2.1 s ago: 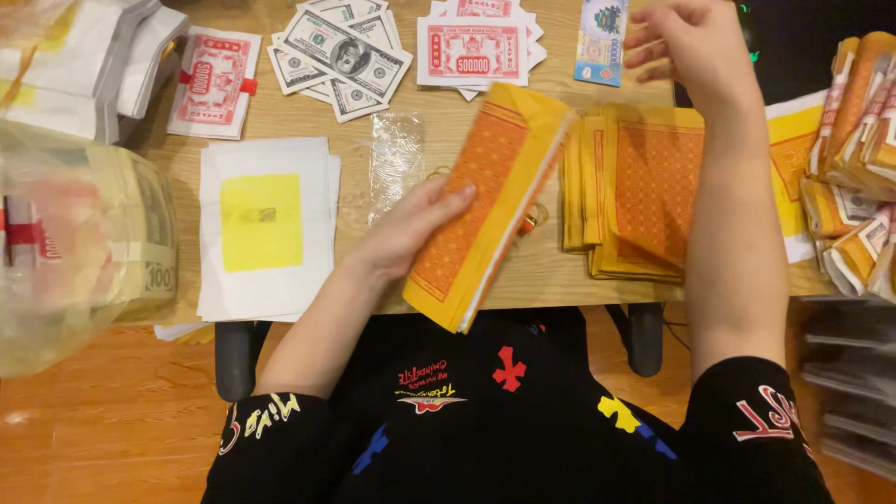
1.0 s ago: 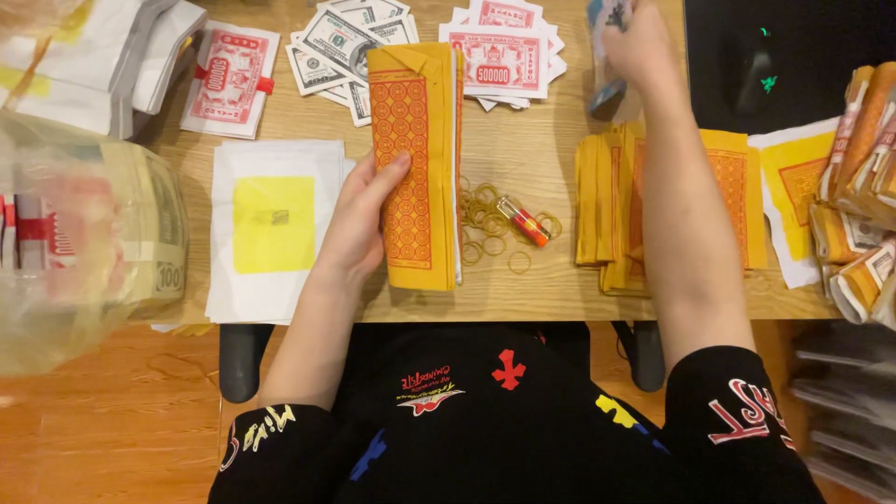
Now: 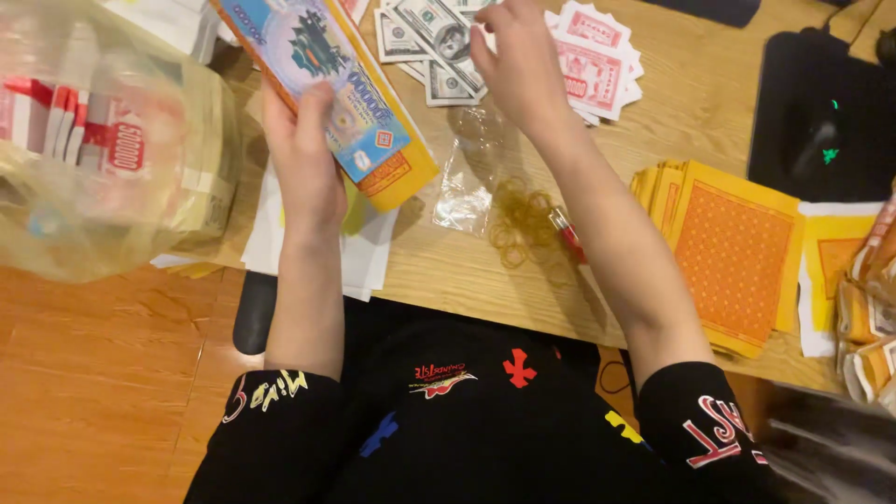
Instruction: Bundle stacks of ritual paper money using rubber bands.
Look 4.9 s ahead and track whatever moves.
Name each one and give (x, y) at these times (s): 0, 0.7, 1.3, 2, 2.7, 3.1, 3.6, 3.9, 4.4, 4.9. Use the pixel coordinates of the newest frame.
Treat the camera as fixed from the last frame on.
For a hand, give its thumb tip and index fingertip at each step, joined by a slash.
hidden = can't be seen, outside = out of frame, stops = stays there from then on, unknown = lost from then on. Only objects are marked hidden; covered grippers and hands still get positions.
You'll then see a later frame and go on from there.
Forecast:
folded orange joss paper stack: (330, 87) (341, 77) (383, 88) (410, 108) (447, 127) (491, 158) (467, 137) (482, 151) (530, 182) (527, 188)
single blue ritual banknote: (319, 73) (340, 81) (368, 97) (395, 116) (442, 124) (490, 136) (460, 130) (472, 147) (524, 185) (524, 192)
imitation 100-dollar bill: (442, 34) (437, 6) hidden hidden hidden hidden hidden hidden hidden hidden
red and white 500000 ritual note: (582, 74) (582, 74) (582, 74) (571, 76) (568, 152) (542, 172) (536, 128) (502, 166) (530, 211) (529, 210)
left hand: (329, 88)/(312, 53) (345, 88)/(334, 52) (375, 114)/(367, 72) (401, 130)/(397, 99) (446, 134)/(441, 93) (475, 133)/(488, 110) (467, 131)/(456, 98) (471, 148)/(472, 110) (503, 197)/(494, 134) (516, 194)/(505, 144)
right hand: (476, 29)/(475, 29) (457, 40)/(445, 5) (421, 78)/(413, 97) (572, 82)/(580, 36) (588, 117)/(570, 71) (560, 145)/(514, 145) (488, 255)/(506, 139) (535, 283)/(535, 158) (568, 199)/(566, 160) (554, 208)/(541, 174)

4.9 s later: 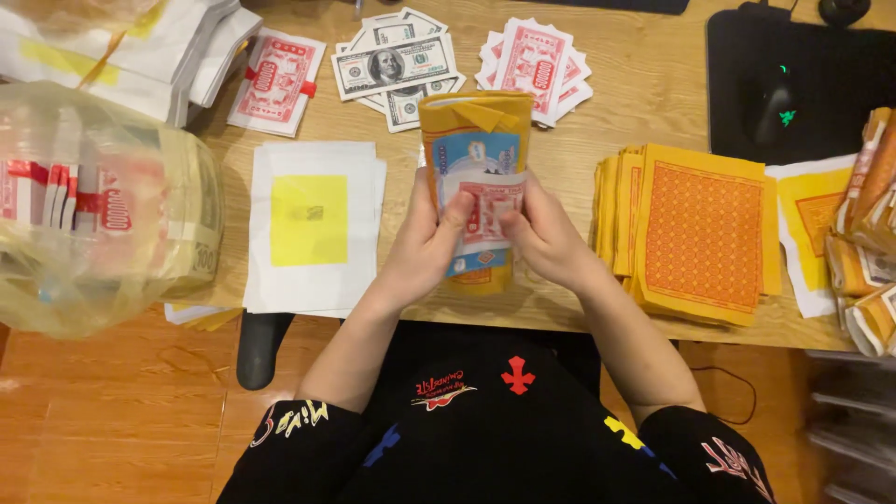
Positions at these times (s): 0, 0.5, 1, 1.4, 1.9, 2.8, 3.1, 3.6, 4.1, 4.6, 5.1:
folded orange joss paper stack: (476, 189) (437, 173) (442, 182) (488, 214) (489, 215) (496, 192) (532, 170) (514, 137) (560, 170) (565, 149) (537, 142)
single blue ritual banknote: (476, 193) (437, 177) (442, 185) (483, 214) (483, 212) (496, 201) (528, 185) (508, 143) (532, 155) (557, 167) (536, 152)
red and white 500000 ritual note: (486, 210) (457, 196) (458, 200) (494, 235) (494, 233) (502, 219) (529, 203) (537, 197) (546, 191) (555, 186) (543, 170)
yellow rubber band: hidden (496, 204) (505, 203) (536, 204) (533, 198) (567, 189) (562, 185) (553, 179) (547, 179) (542, 179) (537, 179)
left hand: (464, 196)/(451, 152) (419, 169)/(421, 132) (425, 173)/(433, 142) (477, 203)/(489, 186) (482, 198)/(491, 186) (485, 202)/(478, 179) (503, 204)/(471, 161) (548, 191)/(538, 197) (452, 167)/(485, 167) (557, 168)/(547, 128) (528, 137)/(523, 91)
right hand: (500, 202)/(488, 174) (496, 219)/(499, 207) (513, 202)/(513, 199) (521, 210)/(522, 206) (527, 195)/(519, 206) (525, 224)/(555, 138) (530, 192)/(578, 115) (541, 159)/(579, 102) (559, 175)/(591, 170) (565, 164)/(593, 132) (547, 178)/(547, 163)

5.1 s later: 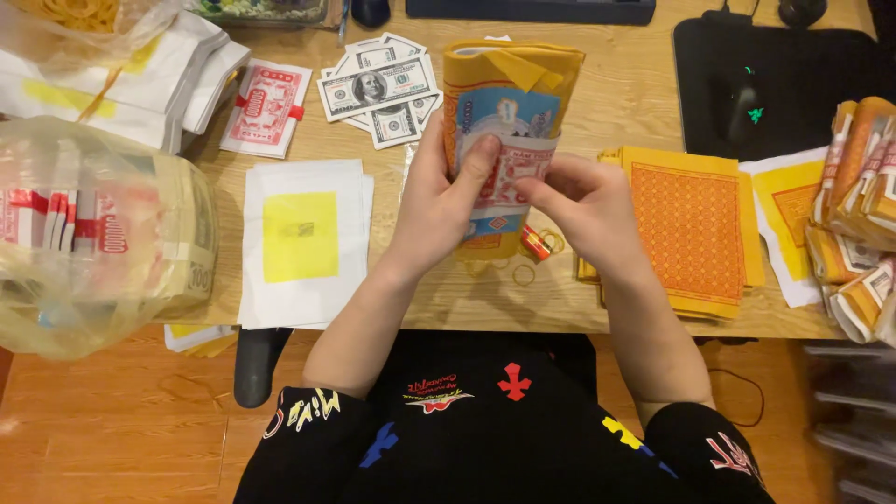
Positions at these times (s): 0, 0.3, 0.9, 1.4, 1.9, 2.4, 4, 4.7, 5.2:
folded orange joss paper stack: (504, 147) (499, 147) (562, 130) (578, 141) (565, 159) (559, 186) hidden (857, 137) (857, 137)
single blue ritual banknote: (504, 157) (499, 154) (560, 129) (566, 148) (553, 170) (539, 199) hidden outside hidden
red and white 500000 ritual note: (510, 172) (509, 169) (555, 145) (548, 166) (540, 187) (530, 213) hidden outside hidden
yellow rubber band: (507, 182) (501, 196) (541, 177) (535, 197) (525, 218) (518, 239) hidden hidden hidden
left hand: (492, 142)/(486, 101) (487, 128)/(474, 94) (512, 178)/(502, 125) (508, 189)/(495, 157) (499, 186)/(499, 154) (515, 194)/(510, 156) (424, 180)/(429, 160) (328, 152)/(334, 138) (33, 149)/(109, 162)
right hand: (518, 182)/(517, 167) (506, 178)/(508, 172) (565, 130)/(563, 110) (585, 117)/(596, 95) (571, 132)/(586, 109) (572, 124)/(596, 88) unknown

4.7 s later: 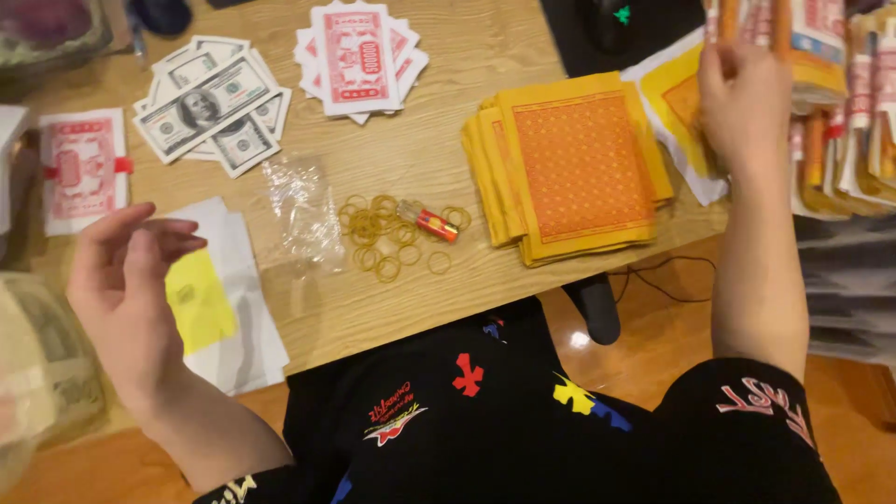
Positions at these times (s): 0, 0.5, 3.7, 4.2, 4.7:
left hand: (147, 231)/(151, 211) outside unknown
right hand: (713, 52)/(709, 61) (638, 100)/(622, 121) (542, 149)/(533, 169) (456, 325)/(434, 228) (407, 272)/(409, 264)

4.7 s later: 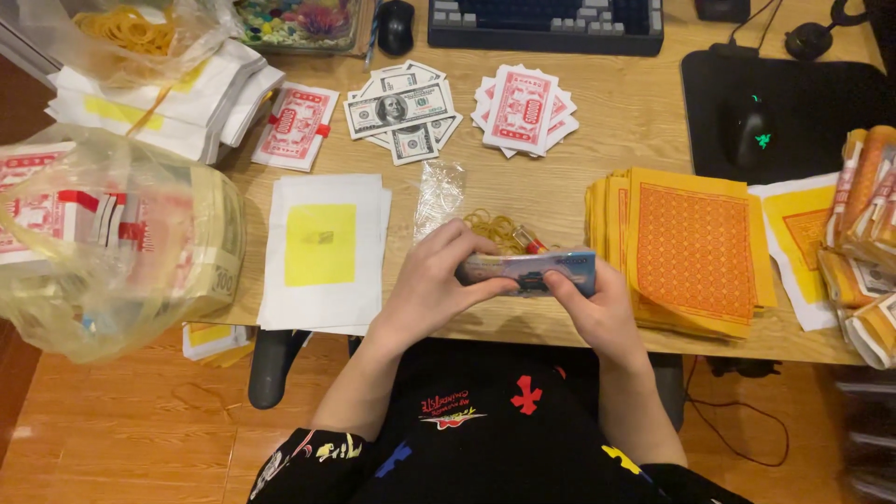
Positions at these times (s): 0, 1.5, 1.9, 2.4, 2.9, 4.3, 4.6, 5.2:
stack of blue ritual banknotes: (529, 272) (528, 277) (533, 276) (525, 279) (531, 293) (497, 287) (512, 298) (508, 287)
clear plastic wrapper: (529, 272) (528, 277) (533, 276) (525, 279) (531, 293) (497, 287) (512, 298) (508, 287)
left hand: (512, 284)/(497, 253) (497, 264)/(492, 265) (504, 278)/(503, 264) (500, 293)/(511, 275) (517, 307)/(528, 293) (494, 274)/(490, 270) (503, 285)/(498, 278) (505, 280)/(491, 275)
right hand: (542, 274)/(546, 268) (551, 301)/(573, 281) (552, 292)/(574, 279) (539, 282)/(552, 269) (521, 300)/(532, 290) (507, 317)/(514, 283) (530, 295)/(521, 289) (529, 273)/(523, 274)

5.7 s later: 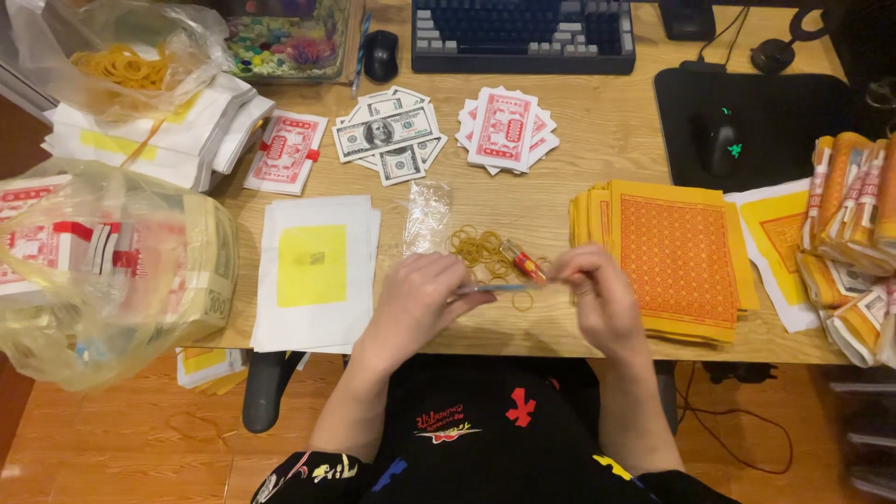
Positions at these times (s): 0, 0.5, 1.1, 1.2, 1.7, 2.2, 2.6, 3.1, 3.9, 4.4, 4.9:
stack of blue ritual banknotes: (483, 290) (490, 289) (499, 289) (501, 292) (503, 296) (539, 274) (624, 232) (627, 221) (632, 206) (603, 242) (531, 297)
clear plastic wrapper: (483, 290) (490, 289) (495, 289) (495, 292) (494, 297) (469, 284) (259, 291) outside hidden hidden hidden
left hand: (492, 298)/(466, 295) (488, 295)/(459, 292) (493, 300)/(486, 297) (494, 304)/(492, 296) (492, 303)/(492, 299) (472, 295)/(476, 286) (434, 267)/(436, 264) outside (115, 228)/(94, 238) (61, 240)/(67, 255) (544, 294)/(563, 278)
right hand: (556, 275)/(547, 282) (555, 299)/(533, 303) (531, 294)/(522, 292) (527, 293)/(523, 286) (524, 298)/(528, 289) (595, 276)/(608, 270) (657, 235)/(656, 245) unknown

